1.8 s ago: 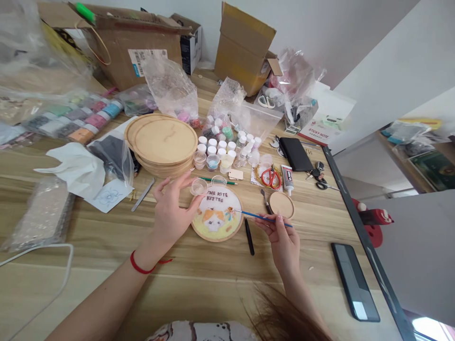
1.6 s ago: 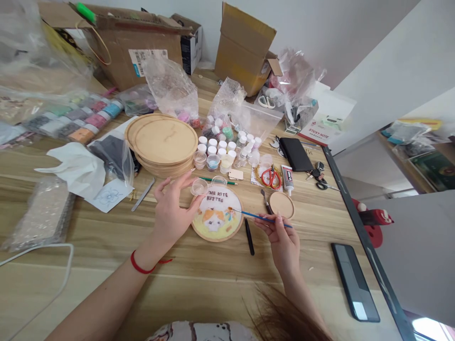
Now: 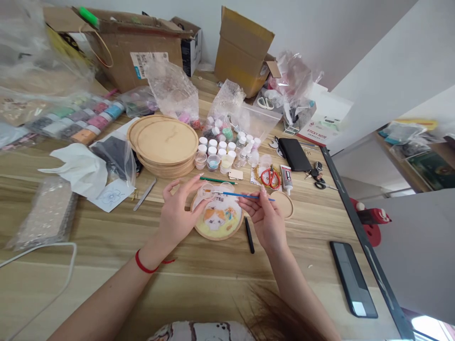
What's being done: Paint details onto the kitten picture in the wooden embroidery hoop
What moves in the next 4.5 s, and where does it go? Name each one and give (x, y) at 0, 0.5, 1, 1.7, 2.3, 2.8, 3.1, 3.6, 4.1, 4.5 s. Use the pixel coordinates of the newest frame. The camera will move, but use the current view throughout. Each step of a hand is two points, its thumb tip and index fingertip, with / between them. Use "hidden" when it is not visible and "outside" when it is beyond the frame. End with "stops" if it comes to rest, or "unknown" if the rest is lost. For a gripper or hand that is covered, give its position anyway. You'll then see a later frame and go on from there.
blue-handled paintbrush: (242, 195) (259, 208) (258, 211) (257, 211) (260, 210) (258, 213) (258, 214) (258, 214) (260, 213) (256, 209)
small clear paint pot with hinged lid: (205, 194) (198, 185) (198, 185) (199, 185) (199, 185) (199, 186) (199, 186) (199, 186) (199, 186) (206, 203)
left hand: (210, 197)/(201, 176) (202, 191)/(190, 171) (202, 191)/(191, 171) (202, 191)/(191, 171) (202, 191)/(192, 172) (201, 192)/(191, 172) (202, 191)/(191, 172) (202, 191)/(192, 172) (202, 192)/(192, 172) (214, 202)/(210, 182)
right hand: (263, 190)/(253, 196) (277, 205)/(268, 210) (274, 206)/(265, 211) (274, 208)/(265, 211) (277, 207)/(268, 211) (275, 208)/(265, 213) (276, 209)/(268, 213) (275, 209)/(267, 213) (278, 210)/(269, 214) (277, 212)/(264, 212)

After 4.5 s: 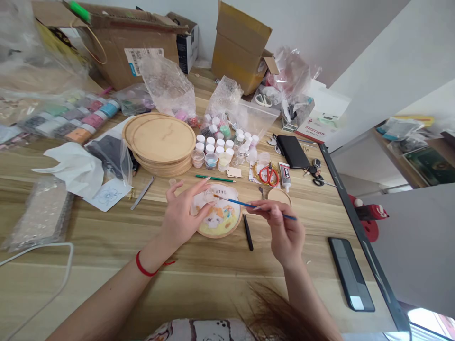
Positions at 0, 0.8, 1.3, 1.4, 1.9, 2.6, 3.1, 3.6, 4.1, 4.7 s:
blue-handled paintbrush: (254, 207) (262, 204) (260, 212) stops
small clear paint pot with hinged lid: (204, 201) (200, 188) stops
left hand: (211, 200)/(207, 179) (204, 193)/(194, 173) stops
right hand: (275, 209)/(262, 209) (284, 201)/(272, 205) (278, 209)/(268, 213) (278, 210)/(267, 214) stops

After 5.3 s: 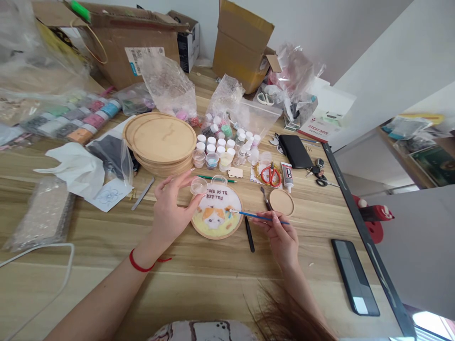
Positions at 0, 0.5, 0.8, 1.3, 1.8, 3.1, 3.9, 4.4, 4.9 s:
blue-handled paintbrush: (257, 217) (263, 217) (265, 217) (252, 210) (258, 202) (262, 216) stops
small clear paint pot with hinged lid: (199, 187) (200, 187) (201, 188) (209, 203) (205, 198) (201, 188) stops
left hand: (203, 193)/(192, 172) (204, 193)/(192, 173) (204, 193)/(193, 172) (215, 205)/(216, 187) (212, 200)/(207, 180) (204, 194)/(194, 174) stops
right hand: (275, 217)/(268, 217) (281, 216)/(274, 215) (284, 215)/(277, 214) (266, 215)/(254, 213) (281, 199)/(269, 203) (281, 213)/(271, 216) stops

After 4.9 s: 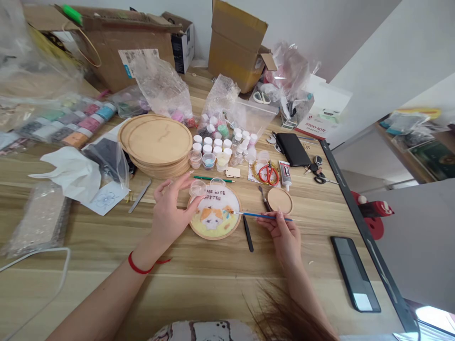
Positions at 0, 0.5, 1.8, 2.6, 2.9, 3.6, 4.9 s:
blue-handled paintbrush: (261, 216) (262, 217) (259, 221) (250, 215) (252, 209) (256, 229) (262, 228)
small clear paint pot with hinged lid: (198, 189) (198, 190) (199, 192) (206, 208) (205, 205) (199, 192) (200, 192)
left hand: (201, 194)/(191, 175) (201, 194)/(191, 175) (204, 196)/(194, 176) (214, 209)/(215, 192) (214, 208)/(210, 187) (204, 197)/(195, 177) (204, 198)/(195, 177)
right hand: (279, 212)/(269, 215) (279, 213)/(271, 217) (278, 215)/(270, 220) (267, 212)/(254, 216) (276, 204)/(264, 209) (275, 226)/(265, 228) (281, 227)/(270, 228)

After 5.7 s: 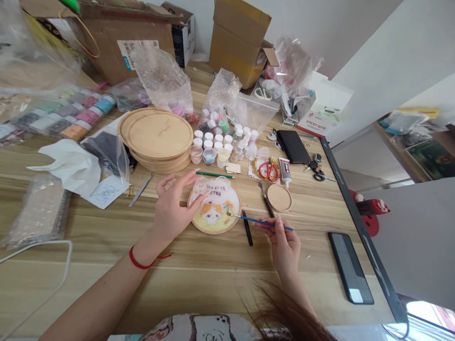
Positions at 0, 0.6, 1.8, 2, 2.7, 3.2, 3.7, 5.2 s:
blue-handled paintbrush: (260, 223) (264, 221) (247, 211) (246, 200) (266, 218) (268, 219) (263, 218) (263, 219)
small clear paint pot with hinged lid: (201, 186) (201, 185) (208, 201) (206, 199) (201, 185) stops
left hand: (205, 193)/(197, 172) (205, 193)/(198, 173) (217, 203)/(216, 186) (216, 202)/(214, 184) (205, 191)/(196, 172) stops
right hand: (279, 220)/(269, 222) (282, 221)/(272, 222) (259, 214)/(249, 212) (267, 193)/(255, 200) (284, 219)/(275, 221) (287, 220)/(279, 218) (283, 217)/(275, 217) (280, 219)/(273, 218)

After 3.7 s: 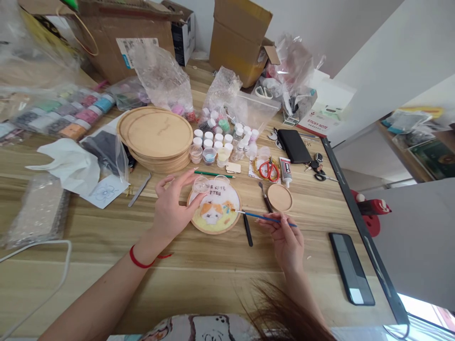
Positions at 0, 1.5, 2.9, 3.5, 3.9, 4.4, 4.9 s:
blue-handled paintbrush: (264, 218) (264, 219) (248, 212) (270, 212) (265, 216) stops
small clear paint pot with hinged lid: (200, 185) (200, 185) (207, 202) (200, 187) stops
left hand: (205, 192)/(196, 171) (205, 191)/(196, 172) (216, 203)/(217, 186) (206, 193)/(197, 172) stops
right hand: (283, 218)/(275, 217) (281, 219)/(273, 219) (260, 211)/(248, 212) (295, 212)/(281, 214) (282, 215)/(272, 218) (281, 215)/(271, 217) (285, 217)/(273, 218)

